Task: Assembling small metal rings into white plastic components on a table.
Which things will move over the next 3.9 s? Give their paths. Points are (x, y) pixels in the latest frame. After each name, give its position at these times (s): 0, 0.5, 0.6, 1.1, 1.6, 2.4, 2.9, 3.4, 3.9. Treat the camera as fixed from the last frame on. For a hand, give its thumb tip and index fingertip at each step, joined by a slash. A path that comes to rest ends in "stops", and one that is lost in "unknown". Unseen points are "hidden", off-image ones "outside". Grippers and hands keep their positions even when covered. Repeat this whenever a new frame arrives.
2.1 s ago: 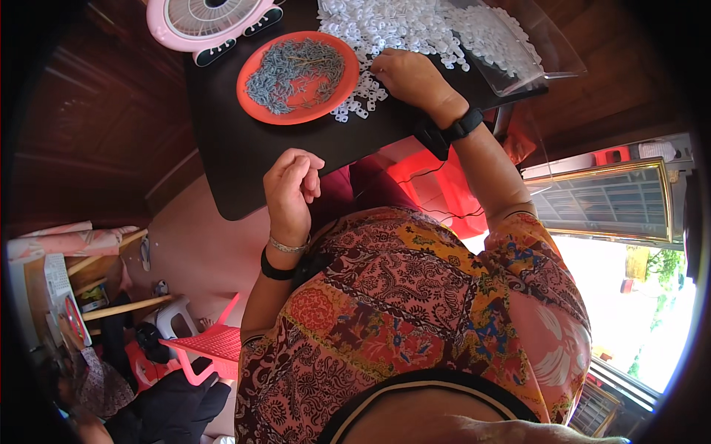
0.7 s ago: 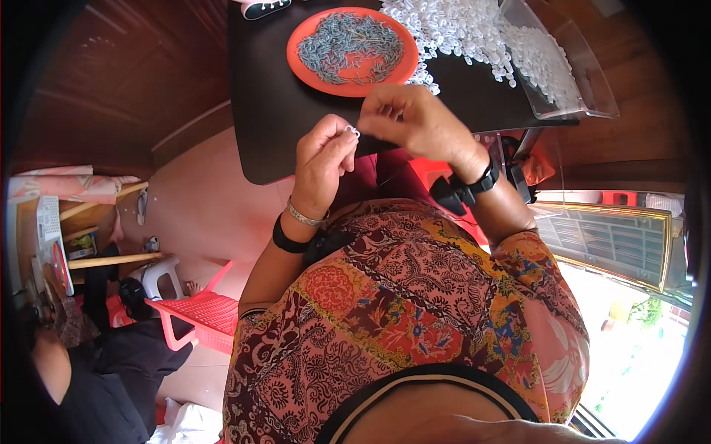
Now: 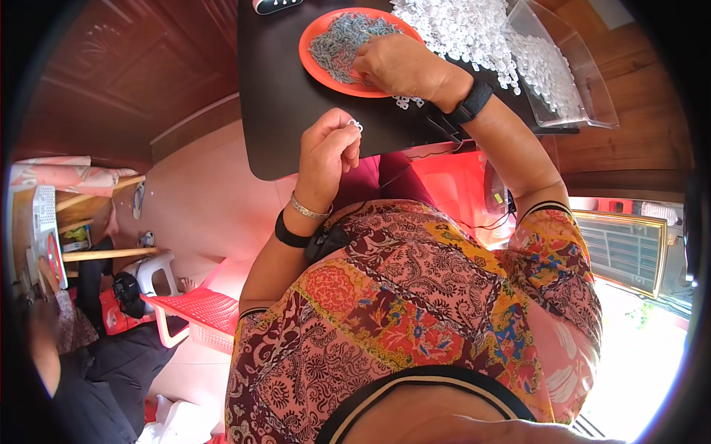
white plastic two-hole insert: (355, 125) (360, 120) (361, 121) (370, 135) (359, 136) (353, 134) (354, 134) (355, 129) hidden
small metal spring: hidden hidden hidden (378, 126) (362, 130) (359, 128) (359, 128) (361, 121) hidden
white plastic oval shell: hidden hidden hidden hidden hidden hidden hidden (396, 95) (370, 118)
left hand: (352, 126)/(354, 140) (357, 122)/(359, 134) (359, 122)/(360, 135) (365, 134)/(368, 145) (355, 137)/(356, 148) (352, 134)/(352, 147) (351, 132)/(351, 145) (352, 128)/(356, 141) unknown
right hand: (367, 74)/(369, 72) (376, 92)/(370, 85) (375, 99)/(363, 90) (389, 117)/(380, 118) (372, 129)/(364, 133) (422, 80)/(421, 75) (435, 53)/(437, 50) (407, 95)/(400, 88) (381, 117)/(375, 112)

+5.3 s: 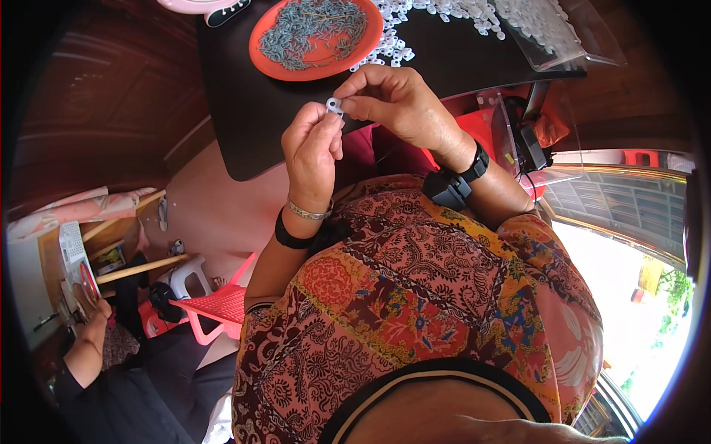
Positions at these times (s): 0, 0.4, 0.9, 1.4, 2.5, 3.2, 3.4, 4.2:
white plastic two-hole insert: (333, 113) (335, 112) (341, 116) (343, 121) (348, 122) (434, 5) hidden hidden
white plastic oval shell: (334, 105) (335, 105) (341, 111) (343, 112) (348, 120) (434, 4) hidden hidden
right hand: (347, 108)/(337, 98) (342, 124)/(337, 103) (349, 128)/(341, 107) (354, 133)/(335, 113) (345, 138)/(344, 117) (443, 16)/(446, 2) unknown

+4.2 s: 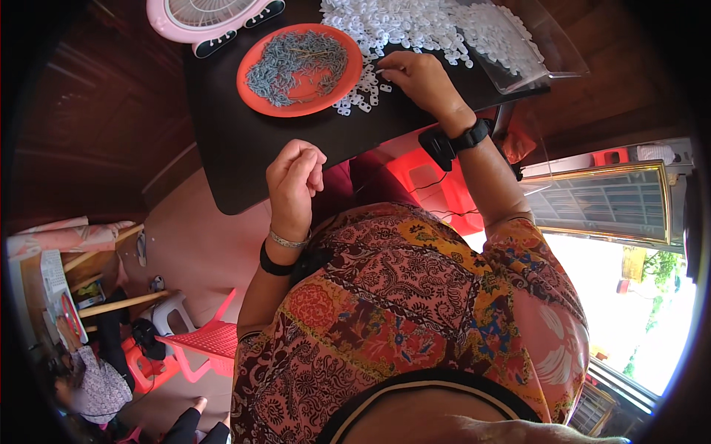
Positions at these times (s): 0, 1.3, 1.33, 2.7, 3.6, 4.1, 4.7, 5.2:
white plastic two-hole insert: (378, 70) (326, 154) (325, 154) (293, 134) (302, 134) (307, 135) (303, 135) (301, 135)
left hand: (310, 149)/(322, 160) (324, 155)/(330, 165) (324, 155)/(330, 165) (290, 136)/(299, 143) unknown
right hand: (386, 73)/(384, 64) (402, 34)/(379, 23) (401, 37)/(378, 27) (335, 81)/(330, 76) (326, 68)/(322, 65) (318, 74)/(317, 74) (316, 68)/(317, 63) (314, 66)/(304, 60)

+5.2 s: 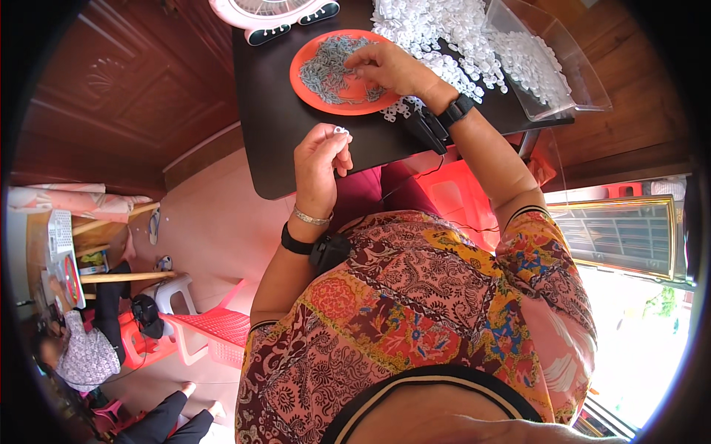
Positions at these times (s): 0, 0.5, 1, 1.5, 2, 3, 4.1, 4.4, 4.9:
white plastic two-hole insert: (341, 132) (341, 130) (340, 129) (353, 141) (352, 145) (356, 148) stops
white plastic oval shell: hidden hidden (437, 109) (437, 109) (437, 109) (433, 109) (374, 126) (371, 131) (371, 132)
right hand: (357, 71)/(348, 64) (354, 74)/(356, 73) (354, 127)/(350, 132) (368, 126)/(365, 130) (362, 137)/(363, 140) (439, 111)/(437, 103) (375, 120)/(373, 135) stops

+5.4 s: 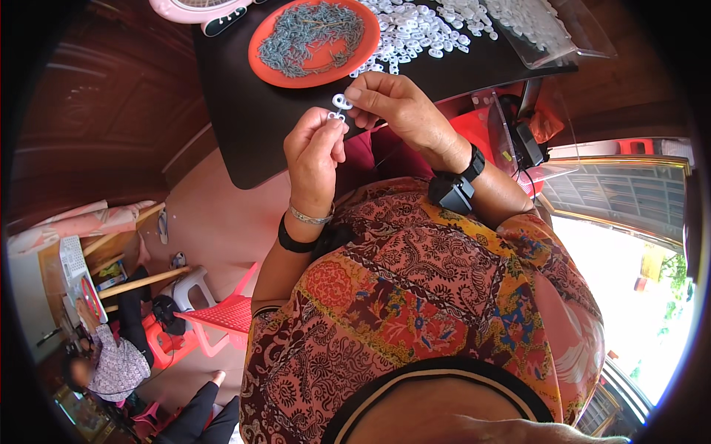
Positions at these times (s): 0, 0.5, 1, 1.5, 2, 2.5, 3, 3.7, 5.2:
white plastic two-hole insert: (337, 117) (339, 118) (338, 116) (344, 119) (348, 122) (348, 108) hidden hidden hidden
white plastic oval shell: (341, 101) (340, 111) (339, 109) (345, 115) (349, 119) (353, 102) hidden hidden hidden
left hand: (336, 118)/(339, 133) (337, 119)/(348, 130) (329, 114)/(344, 124) (330, 113)/(347, 127) (328, 116)/(348, 128) (321, 119)/(344, 128) (317, 120)/(338, 128) (322, 121)/(342, 129) (326, 117)/(333, 126)
right hand: (349, 93)/(348, 108) (347, 108)/(347, 111) (344, 127)/(340, 104) (343, 131)/(339, 104) (347, 132)/(344, 116) (351, 116)/(348, 100) outside (413, 43)/(412, 39) (347, 46)/(355, 40)

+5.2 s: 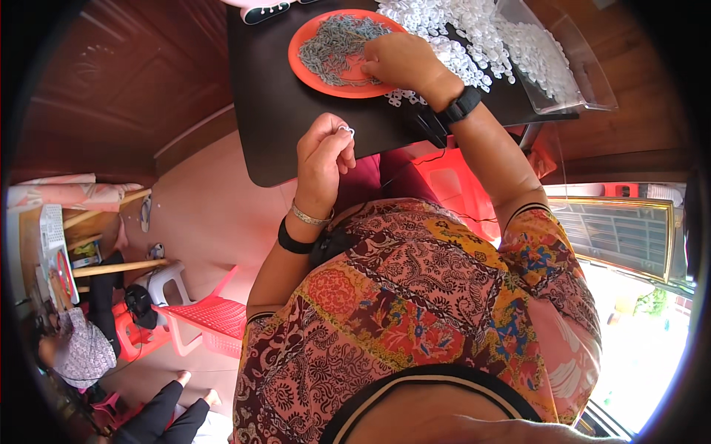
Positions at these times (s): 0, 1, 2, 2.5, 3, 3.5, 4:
white plastic two-hole insert: (347, 131) hidden (343, 130) (344, 130) (344, 131) (357, 139) (359, 142)
right hand: (369, 64)/(377, 59) (364, 50)/(362, 44) (345, 66)/(347, 57) (358, 60)/(352, 58) (358, 65)/(350, 58) (367, 131)/(358, 123) (375, 133)/(365, 127)

